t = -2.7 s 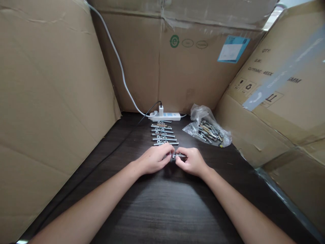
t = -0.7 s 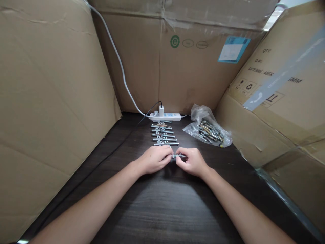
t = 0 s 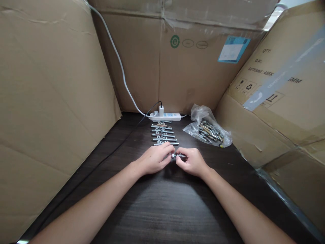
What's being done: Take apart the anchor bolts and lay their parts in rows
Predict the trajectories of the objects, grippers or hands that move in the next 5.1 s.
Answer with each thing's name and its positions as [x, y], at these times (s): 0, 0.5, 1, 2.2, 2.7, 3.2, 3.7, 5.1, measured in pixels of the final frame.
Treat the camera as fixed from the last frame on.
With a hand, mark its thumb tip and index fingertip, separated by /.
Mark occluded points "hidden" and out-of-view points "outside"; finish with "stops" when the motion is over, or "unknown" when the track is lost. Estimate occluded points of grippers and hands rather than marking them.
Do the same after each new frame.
steel hex nut: [173, 156] [173, 156] [173, 157] [173, 156] [172, 155] [166, 157] hidden hidden
left hand: [171, 156]/[174, 157] [171, 155]/[171, 159] [171, 156]/[171, 161] [171, 156]/[171, 159] [173, 159]/[172, 157] [167, 158]/[166, 157] stops
right hand: [177, 158]/[176, 159] [177, 158]/[177, 159] [177, 158]/[177, 160] [177, 159]/[177, 160] [177, 158]/[176, 159] [175, 158]/[173, 156] [174, 159]/[170, 155] [173, 160]/[169, 158]

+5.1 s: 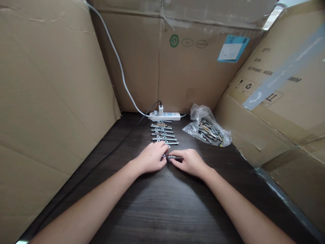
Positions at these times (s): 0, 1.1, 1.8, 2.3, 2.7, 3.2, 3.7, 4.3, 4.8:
steel anchor bolt with sleeve: [177, 157] [174, 154] [170, 150] stops
left hand: [166, 157]/[167, 156] [173, 157]/[175, 154] [164, 151]/[165, 150] [160, 149]/[159, 149] [158, 151]/[157, 151] [161, 149]/[159, 150] [161, 149]/[159, 150] [160, 151]/[162, 156] [160, 151]/[162, 155]
right hand: [173, 160]/[168, 157] [175, 157]/[174, 154] [179, 150]/[179, 153] [179, 149]/[177, 150] [177, 151]/[175, 150] [179, 150]/[176, 150] [179, 150]/[175, 148] [176, 157]/[171, 158] [174, 160]/[166, 156]

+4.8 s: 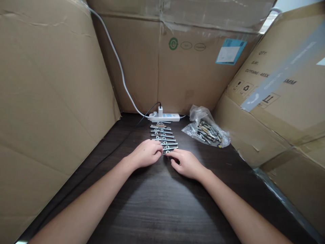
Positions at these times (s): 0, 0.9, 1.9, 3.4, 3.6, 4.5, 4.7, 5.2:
steel anchor bolt with sleeve: hidden hidden [219, 136] [173, 152] [173, 152] [175, 152] stops
left hand: [160, 151]/[161, 156] [159, 150]/[161, 154] [160, 150]/[161, 155] [170, 155]/[171, 151] [170, 154]/[171, 152] [167, 154]/[172, 152] [166, 154]/[168, 155] [166, 154]/[172, 153]
right hand: [173, 161]/[165, 157] [211, 138]/[212, 137] [215, 133]/[217, 131] [174, 155]/[173, 154] [173, 155]/[171, 154] stops

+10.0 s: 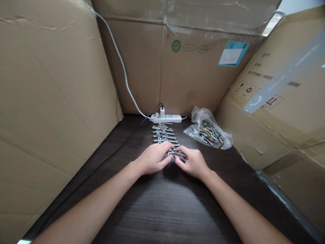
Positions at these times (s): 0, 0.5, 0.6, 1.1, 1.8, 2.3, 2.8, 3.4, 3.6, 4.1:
steel anchor bolt with sleeve: [180, 155] [179, 155] [179, 155] [180, 154] [180, 156] [180, 156] [179, 155] [177, 159] [176, 160] [176, 161]
steel hex nut: [173, 152] [172, 153] [172, 154] [173, 152] [172, 154] [172, 154] hidden hidden hidden [165, 163]
left hand: [172, 156]/[174, 153] [172, 156]/[174, 155] [172, 156]/[173, 155] [172, 157]/[175, 151] [171, 155]/[171, 156] [173, 155]/[171, 157] [167, 154]/[163, 158] [165, 165]/[164, 164] stops
right hand: [176, 157]/[174, 154] [176, 158]/[174, 154] [176, 158]/[174, 154] [176, 158]/[175, 153] [176, 159]/[174, 155] [176, 159]/[173, 155] [175, 158]/[174, 155] [173, 162]/[171, 159] [174, 163]/[170, 159] [173, 164]/[168, 159]

